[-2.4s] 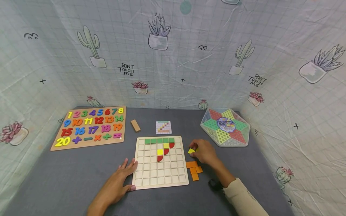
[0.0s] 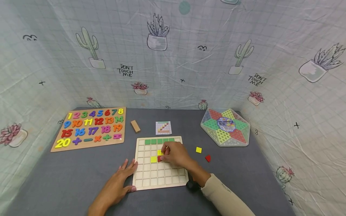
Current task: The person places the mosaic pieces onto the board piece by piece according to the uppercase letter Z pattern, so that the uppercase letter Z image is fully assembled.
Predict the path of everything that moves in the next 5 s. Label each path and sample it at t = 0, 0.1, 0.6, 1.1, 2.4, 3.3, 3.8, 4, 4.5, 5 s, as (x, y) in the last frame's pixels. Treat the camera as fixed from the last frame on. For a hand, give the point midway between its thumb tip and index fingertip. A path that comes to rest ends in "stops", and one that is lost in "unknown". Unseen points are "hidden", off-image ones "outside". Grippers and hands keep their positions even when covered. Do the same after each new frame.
red quarter-circle tile: (208, 158) (208, 158) (208, 156) (208, 153) (192, 160) (161, 169) (155, 167) stops
right hand: (160, 156) (164, 156) (183, 153) (202, 156) (191, 161) (160, 169) (154, 166) (152, 166) (155, 167) (169, 159)

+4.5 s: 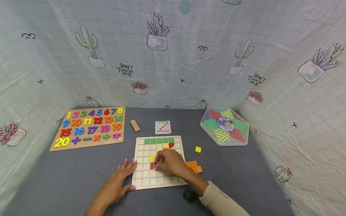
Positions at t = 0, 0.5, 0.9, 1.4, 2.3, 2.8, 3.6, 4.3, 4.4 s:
yellow square tile: (198, 149) (198, 149) (198, 149) (198, 149) (193, 151) (182, 150) (157, 161) (147, 167) (147, 166)
right hand: (155, 166) (169, 158) (182, 153) (195, 150) (193, 151) (180, 150) (157, 162) (146, 167) (146, 167)

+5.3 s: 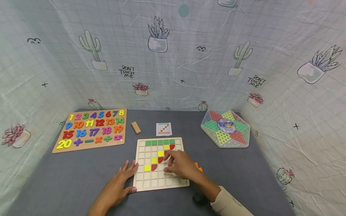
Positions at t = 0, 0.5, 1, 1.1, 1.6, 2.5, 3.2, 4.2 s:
orange square tile: hidden hidden (190, 166) (189, 166) (182, 163) (155, 176) (152, 176) (146, 176)
right hand: (163, 167) (183, 164) (188, 168) (188, 167) (179, 163) (154, 175) (150, 175) (145, 175)

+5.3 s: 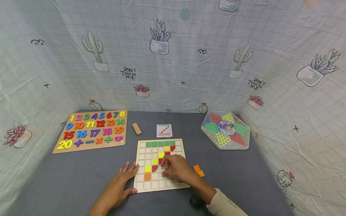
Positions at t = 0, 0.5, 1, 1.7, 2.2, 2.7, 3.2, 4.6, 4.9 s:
orange square tile: (197, 168) (197, 168) (197, 168) (195, 168) (183, 166) (167, 170) (157, 174) (155, 176) (155, 176)
right hand: (161, 172) (183, 166) (194, 166) (193, 167) (180, 165) (165, 170) (156, 173) (176, 174) (188, 176)

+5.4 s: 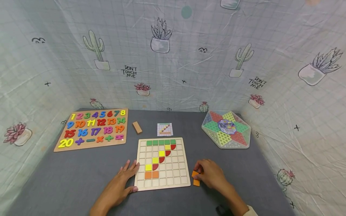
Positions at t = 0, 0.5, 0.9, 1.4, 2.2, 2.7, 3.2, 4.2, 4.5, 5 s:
orange square tile: (195, 175) (194, 175) (194, 177) (180, 173) (165, 173) stops
right hand: (193, 177) (191, 176) (191, 177) (179, 172) (165, 172) (162, 173) (183, 176) (193, 184) stops

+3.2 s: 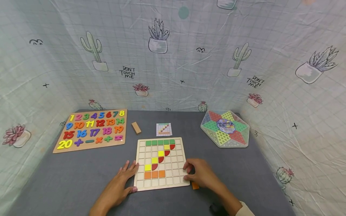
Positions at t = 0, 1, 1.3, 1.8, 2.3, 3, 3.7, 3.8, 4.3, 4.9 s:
orange square tile: (195, 187) (195, 186) (196, 186) (196, 188) (186, 179) (169, 173) stops
orange square tile: (203, 174) (203, 174) (203, 174) (203, 174) (203, 174) (203, 174) (203, 175) (203, 175) (203, 175) (185, 174)
right hand: (183, 176) (192, 184) (192, 184) (193, 185) (184, 178) (168, 171) (183, 171) (189, 171) (202, 178) (183, 171)

